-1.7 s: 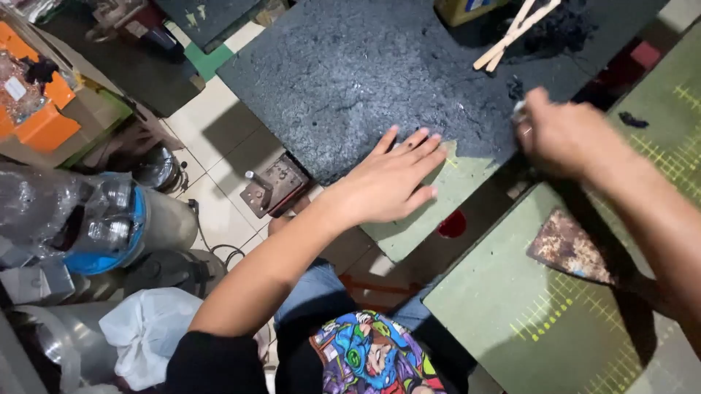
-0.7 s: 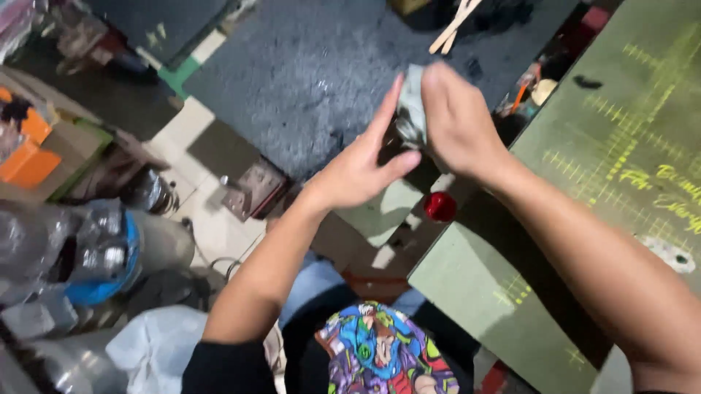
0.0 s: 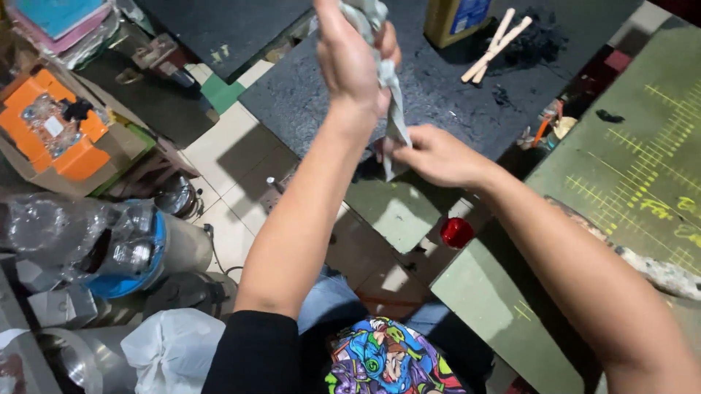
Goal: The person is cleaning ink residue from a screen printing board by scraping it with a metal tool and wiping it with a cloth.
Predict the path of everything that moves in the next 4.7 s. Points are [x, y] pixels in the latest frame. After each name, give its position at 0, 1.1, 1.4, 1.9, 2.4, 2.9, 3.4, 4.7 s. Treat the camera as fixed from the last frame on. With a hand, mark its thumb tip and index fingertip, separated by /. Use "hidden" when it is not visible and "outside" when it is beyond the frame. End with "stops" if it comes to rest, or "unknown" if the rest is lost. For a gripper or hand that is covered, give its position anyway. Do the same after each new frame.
light grey cloth rag: [383, 66] [406, 90] [412, 95] [499, 73] [419, 94] [368, 95] [328, 60] hidden
left hand: outside/[367, 37] [420, 91]/[432, 80] [403, 78]/[410, 54] [414, 89]/[426, 81] [381, 79]/[442, 80] [373, 64]/[364, 90] [319, 6]/[332, 45] [275, 14]/[277, 7]
right hand: [393, 151]/[384, 162] [412, 115]/[406, 128] [398, 117]/[409, 74] [479, 62]/[473, 62] [434, 72]/[416, 76] [452, 48]/[444, 51] [419, 129]/[424, 102] [417, 138]/[424, 107]

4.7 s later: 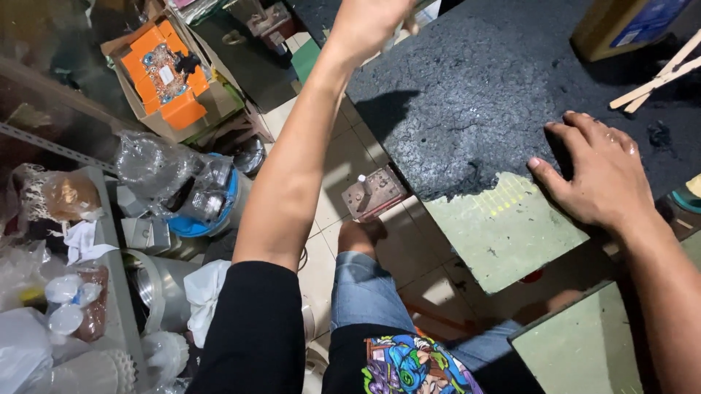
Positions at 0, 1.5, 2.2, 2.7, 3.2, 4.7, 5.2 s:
light grey cloth rag: hidden [380, 64] [523, 168] [527, 193] [534, 223] [548, 24] [545, 65]
rusty metal scraper with white handle: outside outside outside outside outside [529, 229] [559, 235]
left hand: outside [366, 43]/[366, 60] [545, 145]/[511, 152] [546, 171]/[524, 164] [523, 258]/[539, 198] [524, 57]/[551, 21] [469, 154]/[440, 167]
right hand: [535, 161]/[550, 126] [535, 156]/[552, 120] outside outside outside [542, 264]/[557, 248] [576, 291]/[570, 238]

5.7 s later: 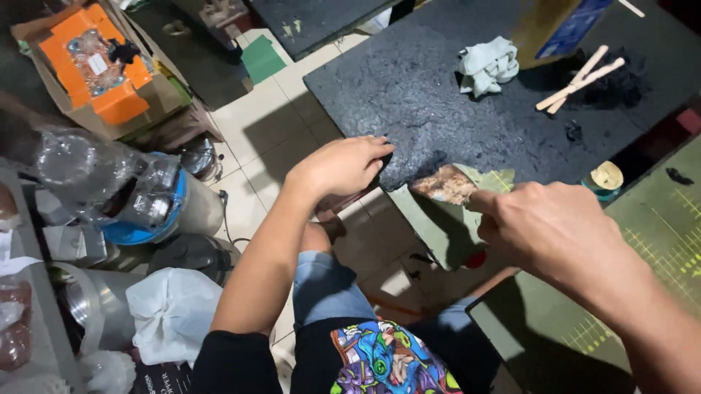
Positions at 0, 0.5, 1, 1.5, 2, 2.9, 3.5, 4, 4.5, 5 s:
rusty metal scraper with white handle: [460, 192] [444, 171] [485, 161] [451, 205] [423, 173] [459, 207] [439, 159] [453, 212] [409, 185] [486, 155]
left hand: [378, 161]/[391, 148] [375, 165]/[396, 149] [398, 171]/[400, 140] [395, 160]/[383, 164] [400, 141]/[389, 152] [399, 162]/[392, 159] [399, 141]/[389, 145] [398, 172]/[374, 166] [376, 154]/[358, 159] [390, 119]/[369, 138]
right hand: [495, 223]/[507, 225] [490, 188]/[500, 206] [505, 167]/[503, 163] [484, 252]/[480, 242] [459, 203]/[457, 198] [481, 255]/[489, 230] [470, 176]/[460, 157] [497, 245]/[483, 219] [438, 218]/[440, 201] [536, 188]/[518, 156]

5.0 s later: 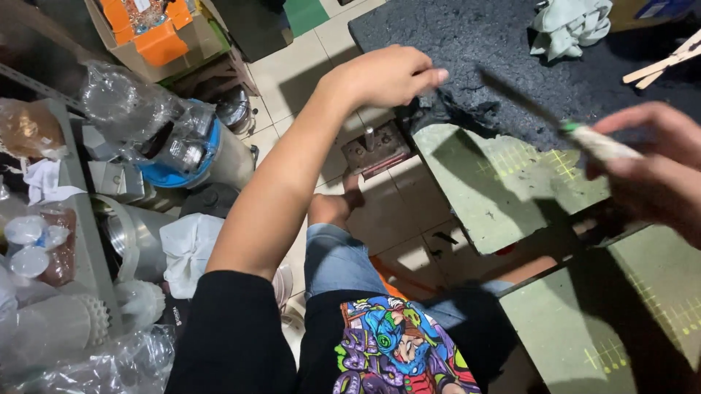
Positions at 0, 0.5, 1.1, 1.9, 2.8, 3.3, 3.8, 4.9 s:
rusty metal scraper with white handle: [559, 125] [474, 196] [479, 155] [568, 146] [468, 118] [550, 131] [455, 135] [547, 120]
left hand: [444, 75]/[416, 97] [465, 134]/[478, 103] [449, 112]/[457, 111] [475, 91]/[471, 77] [453, 102]/[428, 86] [462, 83]/[440, 88] [418, 112]/[402, 115] [449, 142]/[477, 86]
right hand: [612, 171]/[595, 132] [510, 276]/[496, 225] [490, 213]/[487, 176] [621, 198]/[619, 149] [485, 160]/[501, 152] [601, 172]/[603, 135] [490, 178]/[488, 154] [594, 171]/[593, 124]

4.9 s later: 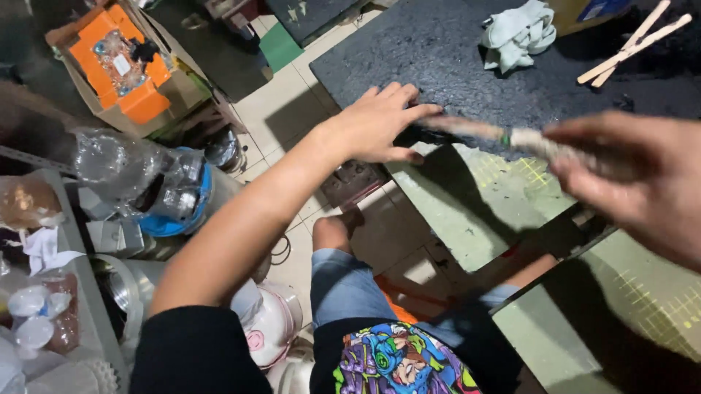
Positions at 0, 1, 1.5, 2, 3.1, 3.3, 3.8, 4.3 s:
rusty metal scraper with white handle: [504, 136] [422, 139] [471, 116] [422, 180] [403, 182] [375, 174] [350, 127] [480, 94]
left hand: [421, 162]/[440, 106] [425, 113]/[430, 103] [407, 128]/[395, 95] [398, 122]/[390, 116] [390, 146]/[362, 132] [386, 139]/[365, 143] [366, 93]/[350, 108] [359, 95]/[373, 93]
right hand: [556, 179]/[548, 134] [453, 182]/[453, 158] [520, 115]/[515, 113] [499, 221]/[481, 186] [471, 219]/[462, 188] [442, 221]/[440, 188] [419, 149]/[417, 125] [564, 100]/[555, 86]

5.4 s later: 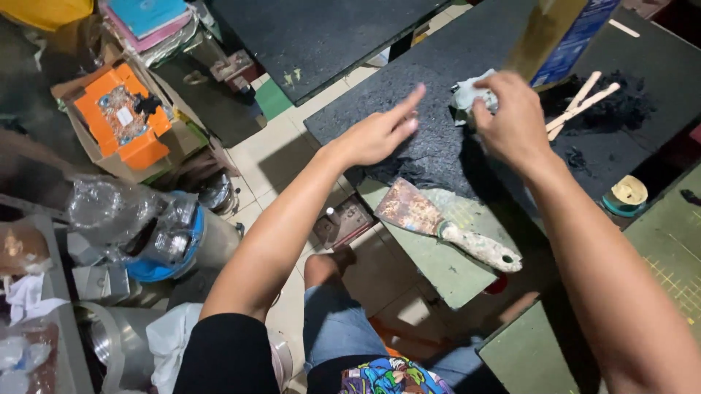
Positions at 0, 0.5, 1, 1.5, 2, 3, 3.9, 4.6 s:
light grey cloth rag: [473, 94] [467, 112] [512, 99] [526, 146] [534, 198] [496, 208] [504, 143] [360, 96]
left hand: [417, 123]/[424, 86] [422, 124]/[419, 75] [368, 127]/[404, 68] [452, 214]/[461, 178] [508, 259]/[518, 233] [463, 221]/[482, 205] [430, 208]/[440, 183] [382, 111]/[363, 63]
right hand: [476, 99]/[474, 89] [466, 127]/[482, 119] [499, 108]/[514, 102] [538, 90]/[532, 147] [539, 168]/[522, 186] [508, 231]/[495, 210] [505, 151]/[523, 158] [376, 51]/[341, 106]

